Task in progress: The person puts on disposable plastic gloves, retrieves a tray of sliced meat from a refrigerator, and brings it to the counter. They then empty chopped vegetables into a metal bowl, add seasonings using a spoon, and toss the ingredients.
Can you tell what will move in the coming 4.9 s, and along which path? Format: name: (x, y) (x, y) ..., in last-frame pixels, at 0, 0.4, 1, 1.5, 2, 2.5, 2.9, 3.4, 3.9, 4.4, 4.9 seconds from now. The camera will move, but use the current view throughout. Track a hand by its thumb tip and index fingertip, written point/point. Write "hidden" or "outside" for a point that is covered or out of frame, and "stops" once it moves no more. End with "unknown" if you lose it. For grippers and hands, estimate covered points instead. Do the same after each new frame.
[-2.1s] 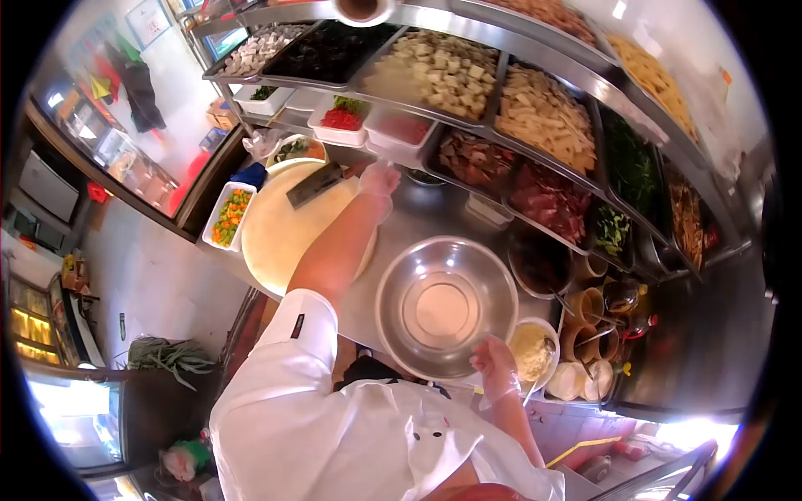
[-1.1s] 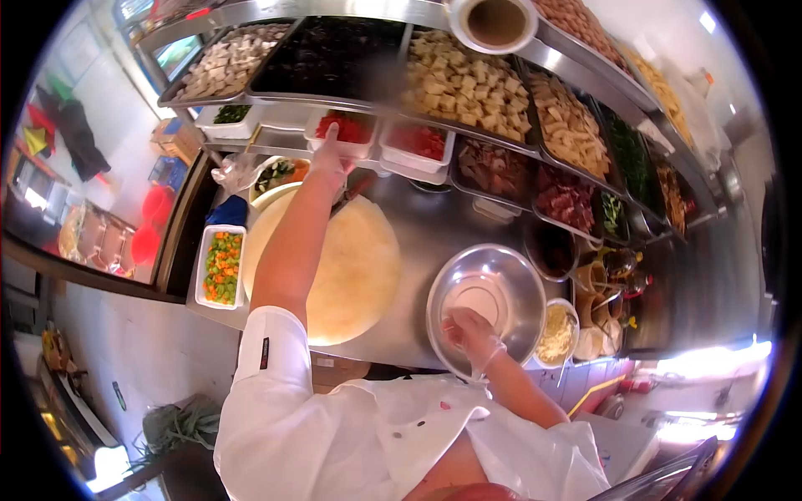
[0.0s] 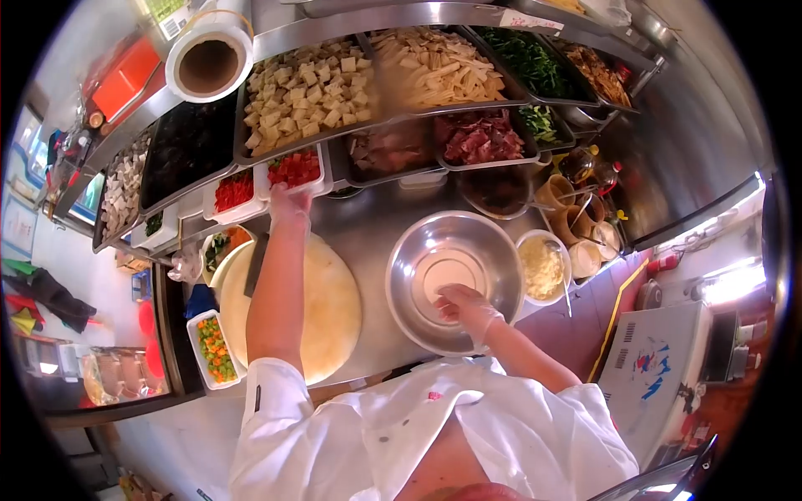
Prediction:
metal tray of peanuts: outside outside outside outside outside outside outside outside outside (449, 301) (311, 353)
left hand: (277, 179)/(287, 180) (346, 175)/(358, 192) (340, 175)/(346, 178) (451, 171)/(455, 181) (460, 188)/(467, 195) (478, 319)/(456, 304) (214, 291)/(217, 285) (369, 119)/(371, 99) (384, 3)/(384, 12) (399, 440)/(406, 427) (304, 411)/(302, 404)
right hand: (445, 291)/(438, 293) (449, 302)/(442, 303) (496, 308)/(488, 310) (514, 295)/(504, 300) (564, 301)/(555, 303) (525, 291)/(514, 293) (471, 335)/(464, 336) (448, 354)/(440, 352) (531, 347)/(523, 347) (537, 309)/(528, 310) (480, 318)/(474, 319)

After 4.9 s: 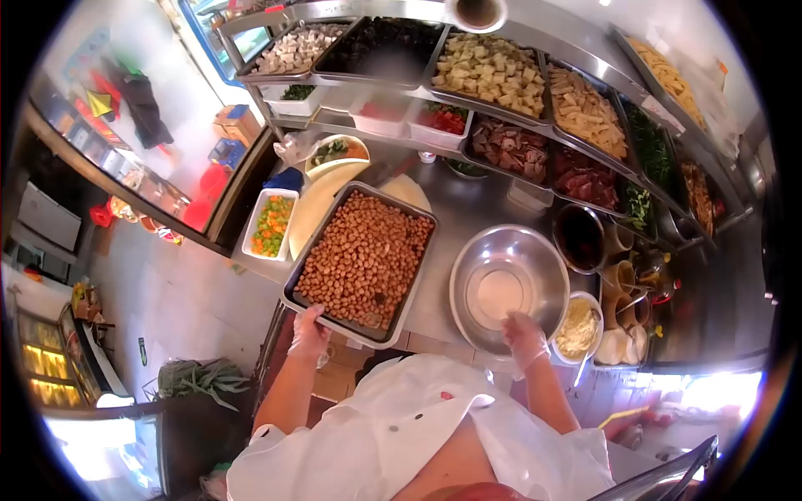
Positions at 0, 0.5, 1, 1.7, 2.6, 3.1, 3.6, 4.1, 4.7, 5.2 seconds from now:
metal tray of peanuts: (363, 261) (376, 237) stops
white tub of diced celery and carrot: (271, 225) (271, 225) (265, 229) (383, 249) (484, 270) (464, 293) (465, 271) (455, 254) (464, 262) (465, 271)
large steel mixing bowl: (509, 291) (509, 291) (509, 291) (509, 291) (509, 291) (509, 291) (509, 295) (512, 292) (520, 293) (526, 298)
left hand: (319, 307)/(319, 302) (316, 296)/(320, 299) (255, 256)/(259, 257) (334, 232)/(331, 236) (471, 269)/(455, 247) (436, 310)/(420, 294) (437, 276)/(426, 254) (418, 260)/(409, 240) (433, 269)/(426, 245) (423, 282)/(423, 277)
right hand: (517, 314)/(510, 315) (457, 300)/(451, 303) (437, 299)/(433, 300) (512, 317)/(503, 317) (565, 343)/(558, 344) (555, 345)/(546, 344) (531, 329)/(522, 329) (527, 333)/(520, 332) (536, 331)/(529, 330) (539, 337)/(531, 336)

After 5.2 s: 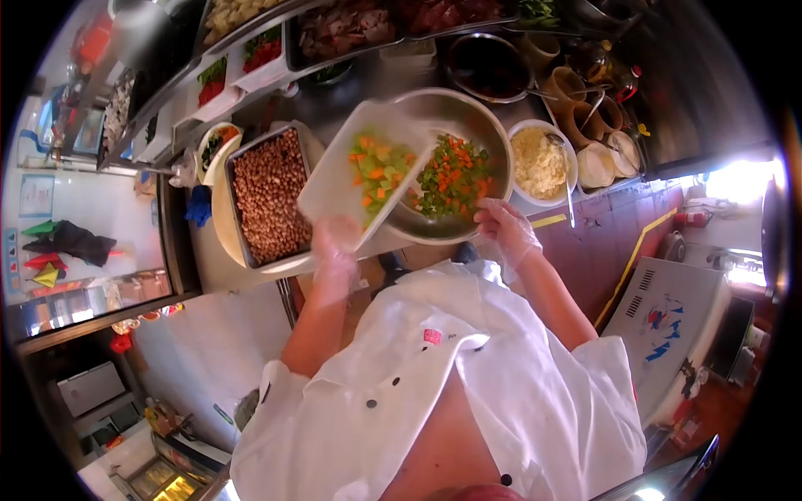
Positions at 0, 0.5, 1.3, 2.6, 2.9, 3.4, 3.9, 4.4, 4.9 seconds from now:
white tub of diced celery and carrot: (368, 173) (394, 171) (395, 187) (398, 192) (395, 189) (395, 187) (396, 188) stops
large steel mixing bowl: (445, 167) (420, 146) stops
left hand: (326, 212)/(330, 204) (343, 204)/(328, 175) (346, 211)/(341, 184) stops
right hand: (488, 203)/(480, 204) (503, 196)/(496, 193) (445, 231)/(434, 201) (436, 228)/(426, 216) (437, 228)/(430, 213) (438, 225)/(431, 205) (438, 225)/(429, 207) (444, 227)/(435, 213) (445, 234)/(441, 217)

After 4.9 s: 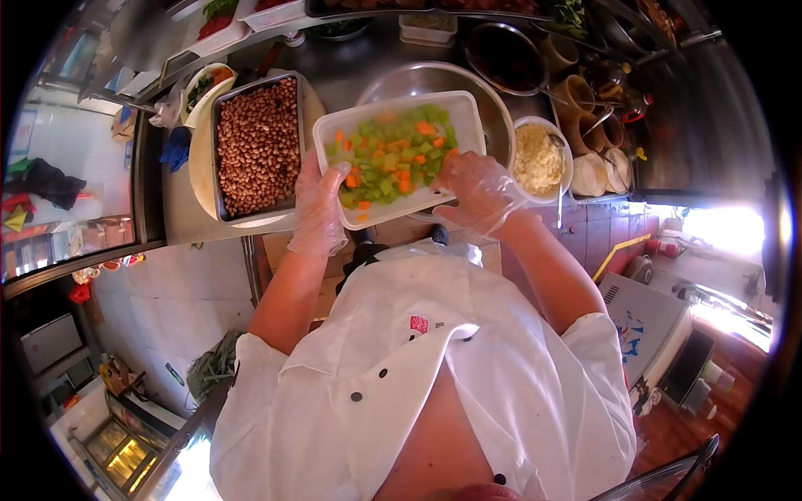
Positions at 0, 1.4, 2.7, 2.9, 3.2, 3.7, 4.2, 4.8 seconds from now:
white tub of diced celery and carrot: (399, 158) (281, 147) (168, 43) stops
large steel mixing bowl: (437, 113) (448, 135) (210, 96) (210, 96) (210, 96) (210, 96) (210, 96) (302, 94)
left hand: (347, 167)/(342, 140) (242, 200)/(253, 185) (181, 212)/(186, 209) (185, 255)/(190, 252) (186, 246)/(191, 243) (183, 243)/(188, 241) (200, 71)/(199, 60) (179, 105)/(177, 95)
right hand: (445, 208)/(443, 189) (475, 162)/(473, 161) (181, 111)/(187, 107) (203, 83)/(207, 74) (189, 80)/(197, 78) (196, 72)/(202, 76) (279, 126)/(277, 129) (330, 148)/(328, 152)

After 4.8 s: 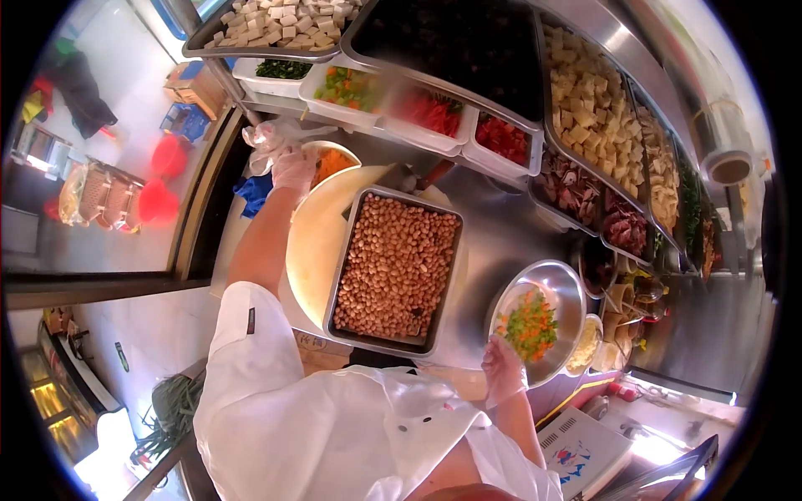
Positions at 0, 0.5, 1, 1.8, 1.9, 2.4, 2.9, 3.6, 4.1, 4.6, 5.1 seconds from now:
large steel mixing bowl: (536, 323) (555, 334) (540, 326) (567, 331) (559, 328) (528, 306) (523, 303) (556, 324) (608, 336) (609, 340) (602, 344)
small metal seasoning spoon: hidden hidden (636, 354) (623, 346) (623, 347) (628, 344) (632, 353) (626, 353) (633, 356) (639, 366) (604, 355)
left hand: (309, 165)/(308, 148) (475, 283)/(464, 264) (500, 353)/(485, 343) (554, 360)/(543, 346) (544, 359)/(534, 346) (507, 347)/(497, 338) (490, 374)/(479, 369) (560, 366)/(546, 351) (621, 367)/(615, 359) (620, 364)/(615, 354) (615, 378)/(607, 366)
right hand: (502, 341)/(495, 340) (561, 337)/(557, 332) (591, 358)/(592, 351) (623, 353)/(615, 356) (625, 353)/(617, 357) (630, 344)/(628, 342) (633, 356)/(632, 354) (633, 356)/(627, 359) (640, 362)/(635, 362) (641, 376)/(639, 372) (611, 358)/(606, 357)

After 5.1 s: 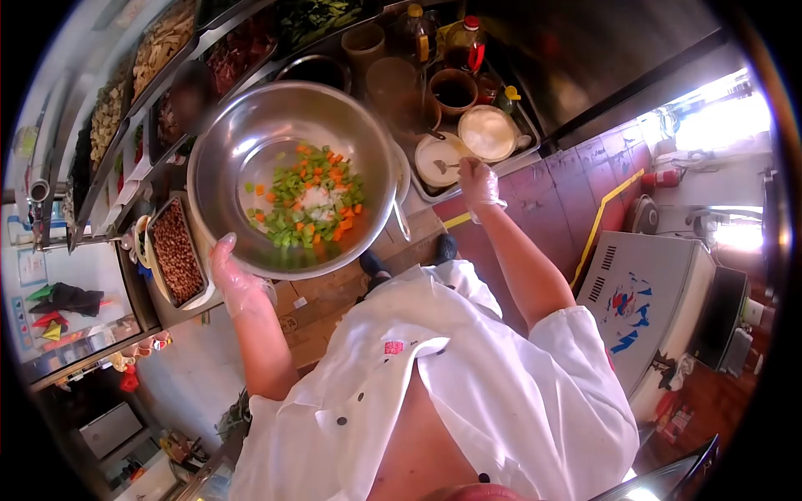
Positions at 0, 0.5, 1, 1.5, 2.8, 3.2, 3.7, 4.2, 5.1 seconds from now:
large steel mixing bowl: (293, 180) (290, 182) (293, 176) (319, 169) (269, 178) (270, 174) (267, 171) (275, 177) (311, 148)
small metal seasoning spoon: (450, 165) (458, 162) (463, 160) (396, 167) (453, 168) stops
long dark-handled metal spoon: (432, 133) (432, 133) (432, 133) hidden (419, 113) (419, 112) (419, 112) (419, 112) hidden
left hand: (231, 233)/(228, 223) (226, 235)/(224, 224) (226, 228)/(224, 217) (245, 213)/(243, 206) (204, 233)/(205, 221) (202, 230)/(201, 218) (196, 225)/(197, 212) (213, 235)/(212, 221) (248, 191)/(244, 181)
right hand: (464, 162)/(464, 166) (471, 160)/(471, 167) (482, 155)/(480, 164) (423, 178)/(417, 171) (435, 123)/(428, 112) (440, 161)/(418, 139) (429, 167)/(409, 147) (462, 137)/(459, 128) (508, 85)/(505, 99)

